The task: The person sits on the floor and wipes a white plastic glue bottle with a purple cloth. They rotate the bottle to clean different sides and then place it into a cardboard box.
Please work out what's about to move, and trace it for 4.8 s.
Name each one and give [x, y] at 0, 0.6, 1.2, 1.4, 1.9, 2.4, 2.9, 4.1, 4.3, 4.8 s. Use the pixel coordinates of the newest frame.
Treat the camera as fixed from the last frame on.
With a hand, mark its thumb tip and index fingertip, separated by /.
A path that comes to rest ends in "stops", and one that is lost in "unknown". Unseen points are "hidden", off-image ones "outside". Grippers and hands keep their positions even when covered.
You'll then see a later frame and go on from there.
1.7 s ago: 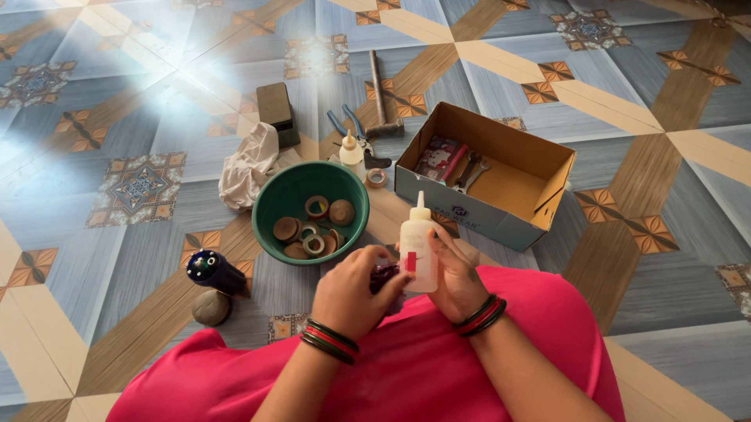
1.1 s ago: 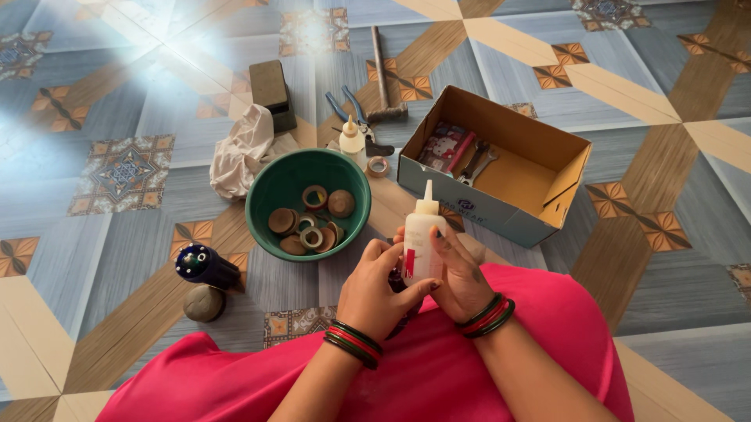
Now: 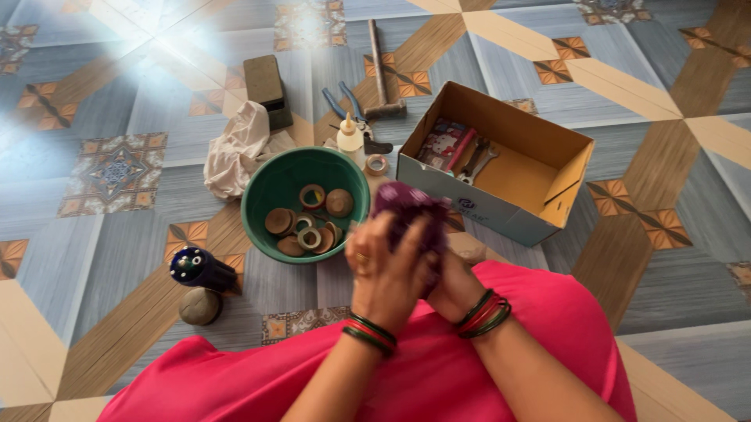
white glue bottle with red label: [418, 252] [406, 280] [409, 283] [395, 285] [394, 285] [398, 285] [398, 271] [402, 231] [395, 276] [396, 271]
purple patterned cloth: [411, 218] [374, 222] [379, 223] [355, 224] [362, 235] [365, 233] [362, 233] [395, 249] [370, 244] [372, 244]
left hand: [431, 255]/[422, 217] [383, 227]/[369, 199] [387, 238]/[366, 213] [350, 221]/[347, 211] [355, 226]/[358, 226] [355, 225]/[363, 220] [353, 223]/[362, 226] [414, 259]/[404, 245] [374, 238]/[362, 228] [375, 237]/[363, 229]
right hand: [435, 233]/[401, 235] [415, 244]/[389, 258] [410, 247]/[390, 272] [402, 264]/[382, 284] [397, 267]/[375, 269] [397, 266]/[375, 268] [404, 254]/[382, 262] [422, 230]/[395, 235] [403, 249]/[380, 258] [405, 248]/[381, 248]

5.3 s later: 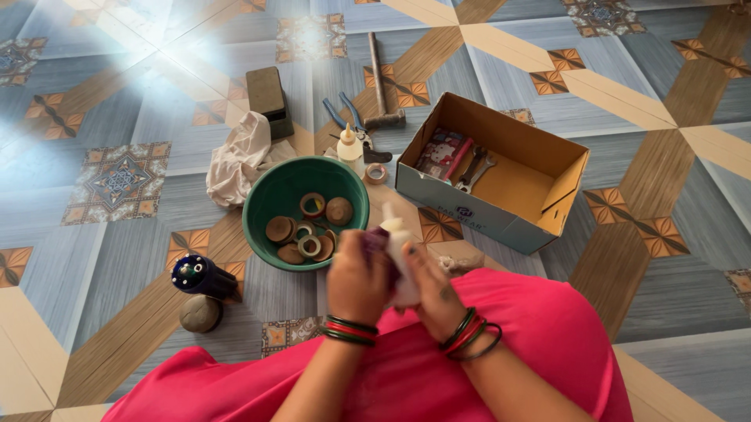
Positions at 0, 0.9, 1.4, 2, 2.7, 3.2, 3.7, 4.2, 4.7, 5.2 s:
white glue bottle with red label: [400, 260] [395, 278] [398, 274] [402, 240] [397, 257] [393, 271] [401, 264] [378, 258] [387, 257] [400, 257]
purple patterned cloth: [378, 252] [372, 252] [375, 254] [395, 254] [405, 258] [365, 260] [393, 309] [413, 265] [420, 264] [426, 246]
left hand: [382, 246]/[372, 236] [376, 243]/[364, 237] [380, 242]/[370, 240] [409, 260]/[397, 255] [412, 260]/[405, 239] [348, 234]/[347, 232] [402, 250]/[403, 245] [389, 244]/[366, 240] [377, 237]/[382, 228] [380, 243]/[391, 237]
right hand: [416, 248]/[392, 246] [404, 256]/[383, 256] [408, 257]/[390, 253] [420, 244]/[400, 244] [407, 257]/[388, 253] [413, 246]/[382, 253] [432, 237]/[398, 243] [427, 245]/[417, 239] [418, 244]/[407, 229] [423, 235]/[425, 213]

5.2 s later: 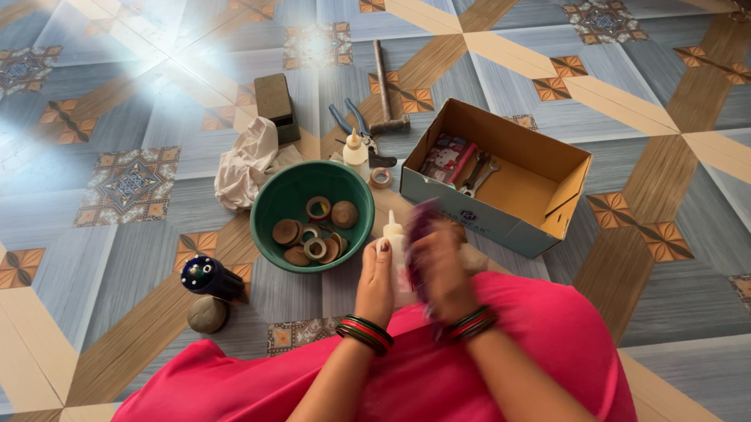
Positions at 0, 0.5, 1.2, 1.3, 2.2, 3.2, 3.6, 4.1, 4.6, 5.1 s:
white glue bottle with red label: [398, 260] [367, 249] [362, 248] [367, 249] [355, 230] [394, 273] [398, 272] [403, 270] [366, 262] [412, 280]
purple patterned cloth: [424, 249] [433, 250] [375, 238] [395, 242] [347, 254] [375, 206] [361, 230] [458, 192] [365, 240] [413, 220]
left hand: [378, 246]/[389, 240] [343, 227]/[359, 223] [337, 229]/[357, 223] [343, 226]/[366, 225] [333, 235]/[359, 229] [371, 246]/[386, 239] [355, 243]/[371, 231] [386, 244]/[404, 244] [349, 235]/[369, 228] [403, 250]/[420, 249]
right hand: [421, 238]/[423, 216] [438, 235]/[424, 216] [379, 264]/[373, 233] [392, 241]/[389, 213] [365, 291]/[352, 259] [384, 223]/[376, 204] [367, 267]/[358, 238] [499, 171]/[474, 173] [364, 276]/[364, 248] [421, 197]/[422, 201]

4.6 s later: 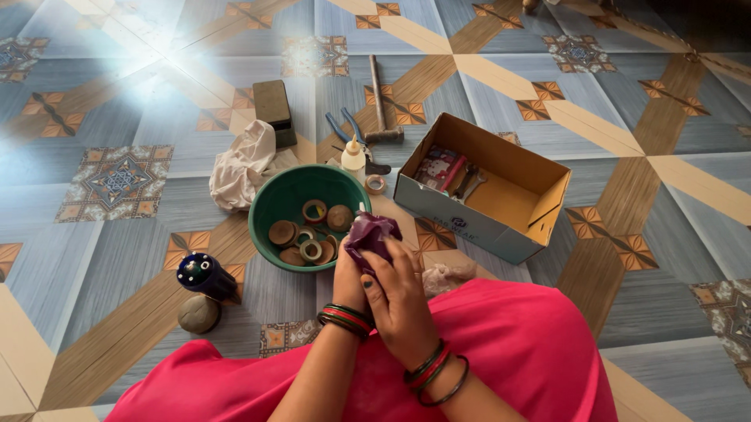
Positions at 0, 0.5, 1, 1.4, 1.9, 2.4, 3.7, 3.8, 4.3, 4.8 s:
white glue bottle with red label: [366, 264] [412, 282] [392, 279] [398, 279] [395, 284] [395, 277] [417, 297] [422, 292] [375, 261] [388, 283]
purple patterned cloth: [372, 239] [415, 223] [395, 220] [401, 223] [393, 217] [405, 216] [440, 251] [445, 255] [403, 265] [403, 246]
left hand: [351, 236]/[370, 230] [405, 252]/[420, 252] [377, 238]/[392, 234] [380, 242]/[393, 239] [384, 245]/[398, 241] [388, 247]/[399, 247] [432, 311]/[421, 273] [434, 302]/[423, 269] [379, 246]/[370, 234] [377, 245]/[382, 243]
right hand: [370, 275]/[370, 247] [424, 201]/[424, 205] [393, 234]/[403, 219] [398, 235]/[401, 208] [397, 243]/[399, 214] [401, 246]/[405, 219] [444, 229]/[436, 233] [464, 221]/[446, 232] [402, 267]/[397, 252] [401, 259]/[395, 250]

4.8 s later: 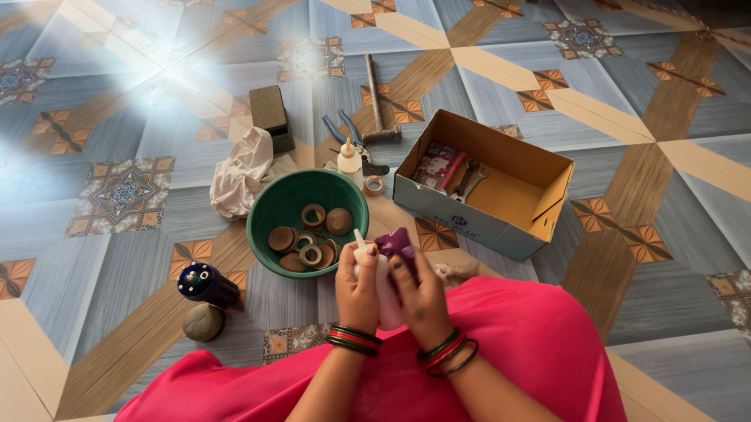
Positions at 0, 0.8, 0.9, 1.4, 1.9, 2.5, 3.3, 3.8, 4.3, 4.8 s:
white glue bottle with red label: [381, 287] [430, 202] [438, 185] [445, 152] [439, 139] [454, 134] [497, 153] stops
purple patterned cloth: [395, 250] [495, 203] [497, 197] [519, 184] [516, 179] [519, 179] [499, 180] [496, 178] [398, 192] [335, 226]
white glue bottle with cream nozzle: [349, 162] [349, 162] [349, 162] [349, 162] [349, 162] [349, 162] [349, 162] [391, 97] [387, 132] [281, 209]
left hand: [369, 249]/[376, 247] [430, 175]/[429, 161] [437, 160]/[434, 146] [451, 143]/[449, 127] [445, 135]/[444, 116] [451, 144]/[440, 108] [322, 151]/[287, 133] [328, 119]/[330, 119] [337, 139]/[353, 155] [278, 173]/[300, 189]
right hand: [393, 263]/[388, 253] [524, 184]/[515, 175] [527, 181]/[517, 171] [562, 177]/[546, 161] [566, 168]/[546, 153] [562, 166]/[545, 155] [509, 168]/[499, 164] [504, 168]/[496, 162] [377, 218]/[383, 186] [337, 224]/[335, 222]

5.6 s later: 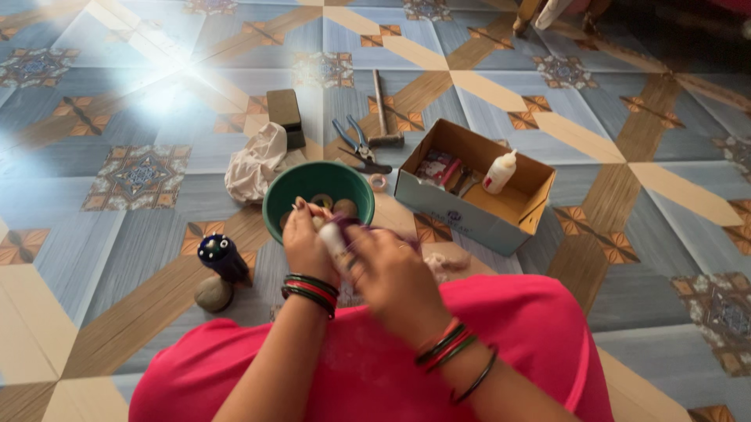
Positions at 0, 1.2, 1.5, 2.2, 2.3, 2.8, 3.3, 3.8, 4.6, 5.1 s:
purple patterned cloth: [358, 240] [373, 241] [372, 253] [423, 238] [387, 235] [373, 245] [383, 264] [408, 301] [434, 226] [464, 236]
white glue bottle with cream nozzle: [334, 244] [336, 237] [337, 235] [375, 268] [366, 253] [353, 245] [354, 251] [381, 269] [410, 230] [455, 284]
left hand: [296, 203]/[317, 214] [325, 207]/[346, 218] [302, 200]/[325, 212] [321, 201]/[346, 215] [329, 206]/[352, 219] [322, 208]/[345, 221] [311, 209]/[336, 222] [322, 207]/[348, 222] [425, 248]/[403, 219] [469, 298]/[461, 246]
right hand: [354, 266]/[353, 233] [364, 276]/[359, 231] [362, 294]/[346, 257] [432, 245]/[425, 225] [382, 250]/[383, 225] [373, 270]/[380, 235] [380, 301]/[383, 259] [419, 265]/[384, 271] [431, 231]/[424, 227] [469, 206]/[456, 223]

